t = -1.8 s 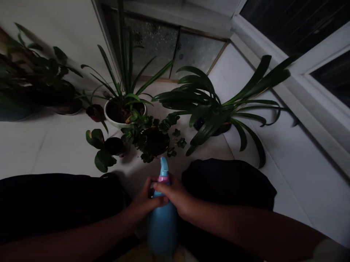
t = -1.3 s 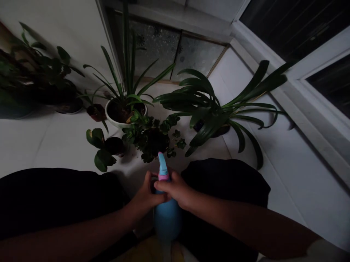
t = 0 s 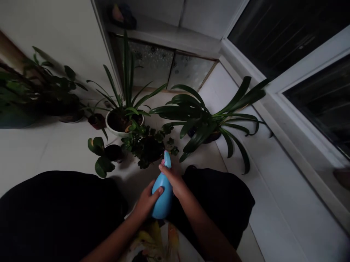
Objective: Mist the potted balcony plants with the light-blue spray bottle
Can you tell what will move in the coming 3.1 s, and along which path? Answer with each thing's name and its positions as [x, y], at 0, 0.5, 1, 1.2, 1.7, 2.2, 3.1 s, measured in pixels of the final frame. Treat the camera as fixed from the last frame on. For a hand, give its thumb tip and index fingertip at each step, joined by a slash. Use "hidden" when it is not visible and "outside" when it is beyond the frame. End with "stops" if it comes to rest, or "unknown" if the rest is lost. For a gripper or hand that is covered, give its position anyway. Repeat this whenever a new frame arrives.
light-blue spray bottle with pink trigger: [162, 190] [158, 191] [160, 189] [163, 189] [167, 190] [171, 200] [155, 196]
left hand: [162, 185]/[162, 181] [157, 187]/[157, 182] [161, 186]/[160, 181] [165, 188]/[163, 181] [167, 187]/[166, 182] [172, 197]/[170, 195] [155, 197]/[154, 194]
right hand: [157, 165]/[158, 161] [148, 162]/[151, 160] [155, 161]/[157, 161] [163, 161]/[162, 163] [166, 160]/[167, 158] [168, 171]/[170, 166] [146, 172]/[145, 174]

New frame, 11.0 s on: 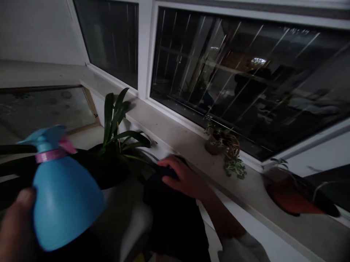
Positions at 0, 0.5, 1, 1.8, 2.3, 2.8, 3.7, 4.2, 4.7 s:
light-blue spray bottle with pink trigger: hidden [124, 144] [129, 139] [138, 138] [138, 138] [138, 137] [128, 119] [129, 119] [132, 114]
right hand: [164, 178]/[158, 163] [113, 126]/[115, 129] [124, 122]/[126, 124] [132, 119]/[133, 121] [135, 118]/[135, 120] unknown

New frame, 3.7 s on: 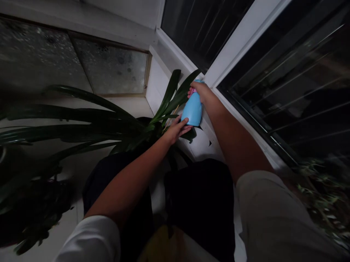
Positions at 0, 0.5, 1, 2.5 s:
light-blue spray bottle with pink trigger: [193, 107] [195, 107] [202, 103] [175, 204]
left hand: [188, 118]/[185, 113] [188, 118]/[184, 111] [191, 118]/[188, 110] [178, 226]/[177, 203]
right hand: [190, 85]/[190, 86] [194, 82]/[196, 84] [207, 80]/[206, 78] [170, 186]/[166, 177]

